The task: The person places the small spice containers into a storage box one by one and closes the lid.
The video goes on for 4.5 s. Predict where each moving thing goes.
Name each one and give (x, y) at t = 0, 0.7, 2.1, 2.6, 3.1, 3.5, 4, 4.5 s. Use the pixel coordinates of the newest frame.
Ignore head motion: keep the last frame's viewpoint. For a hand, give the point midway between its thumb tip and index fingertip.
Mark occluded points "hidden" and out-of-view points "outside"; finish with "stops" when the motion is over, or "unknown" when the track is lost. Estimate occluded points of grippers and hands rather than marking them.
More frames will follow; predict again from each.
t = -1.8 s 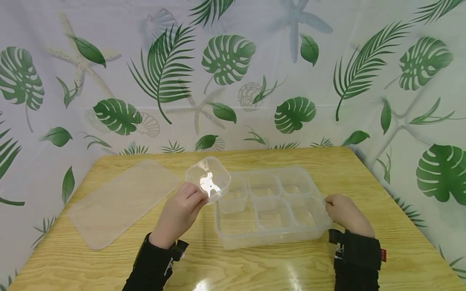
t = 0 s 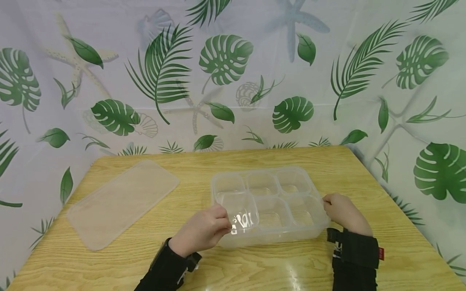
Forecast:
left hand: (238, 222) (238, 225) (237, 220) (221, 195) (224, 201) (223, 201) (218, 199) (174, 192)

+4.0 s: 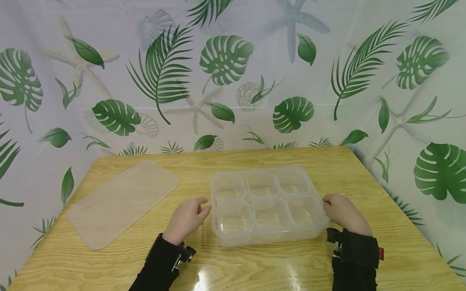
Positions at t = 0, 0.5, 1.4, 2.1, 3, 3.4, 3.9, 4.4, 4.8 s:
left hand: (218, 199) (174, 192) (161, 204) (160, 209) (166, 211) (168, 207) (162, 200) stops

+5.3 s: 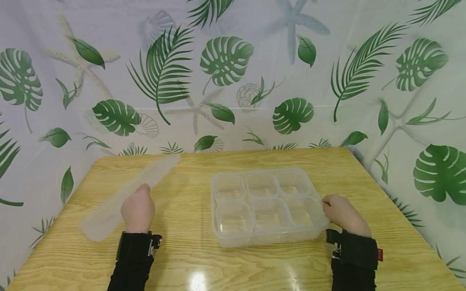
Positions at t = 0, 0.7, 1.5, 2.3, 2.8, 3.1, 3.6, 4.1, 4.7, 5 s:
translucent rectangular box lid: (131, 196) (135, 182) (138, 161) (147, 158) (141, 148) (159, 150) (179, 156) (194, 160) (199, 158) (198, 156)
left hand: (161, 190) (155, 176) (143, 170) (145, 169) (139, 169) (148, 170) (166, 171) (174, 174) (179, 176) (179, 177)
right hand: (323, 202) (323, 202) (323, 202) (324, 202) (323, 202) (323, 202) (320, 191) (305, 175) (274, 182) (265, 187)

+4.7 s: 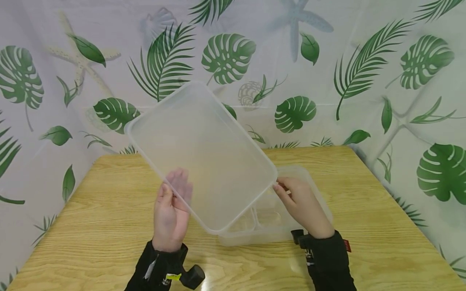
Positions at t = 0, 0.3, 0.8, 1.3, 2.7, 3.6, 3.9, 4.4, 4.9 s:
translucent rectangular box lid: (201, 157) (199, 155) (197, 146) (211, 145) (259, 168) (267, 188) (267, 192) (269, 198) (270, 198)
left hand: (180, 175) (180, 175) (185, 177) (194, 180) (198, 177) (219, 197) (221, 202) (224, 208) (226, 209)
right hand: (276, 181) (267, 187) (265, 181) (284, 168) (328, 168) (322, 181) (320, 183) (320, 186) (321, 189)

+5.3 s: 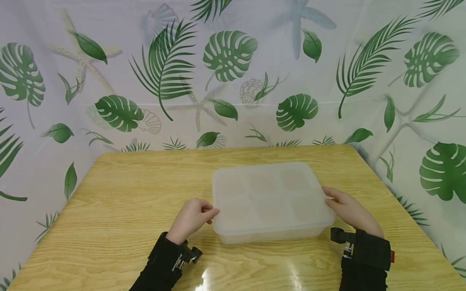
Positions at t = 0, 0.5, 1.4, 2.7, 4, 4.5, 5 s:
left hand: (227, 206) (228, 203) (227, 202) (227, 174) (228, 188) (231, 212) (232, 214)
right hand: (322, 188) (323, 189) (323, 194) (311, 173) (313, 185) (320, 209) (317, 213)

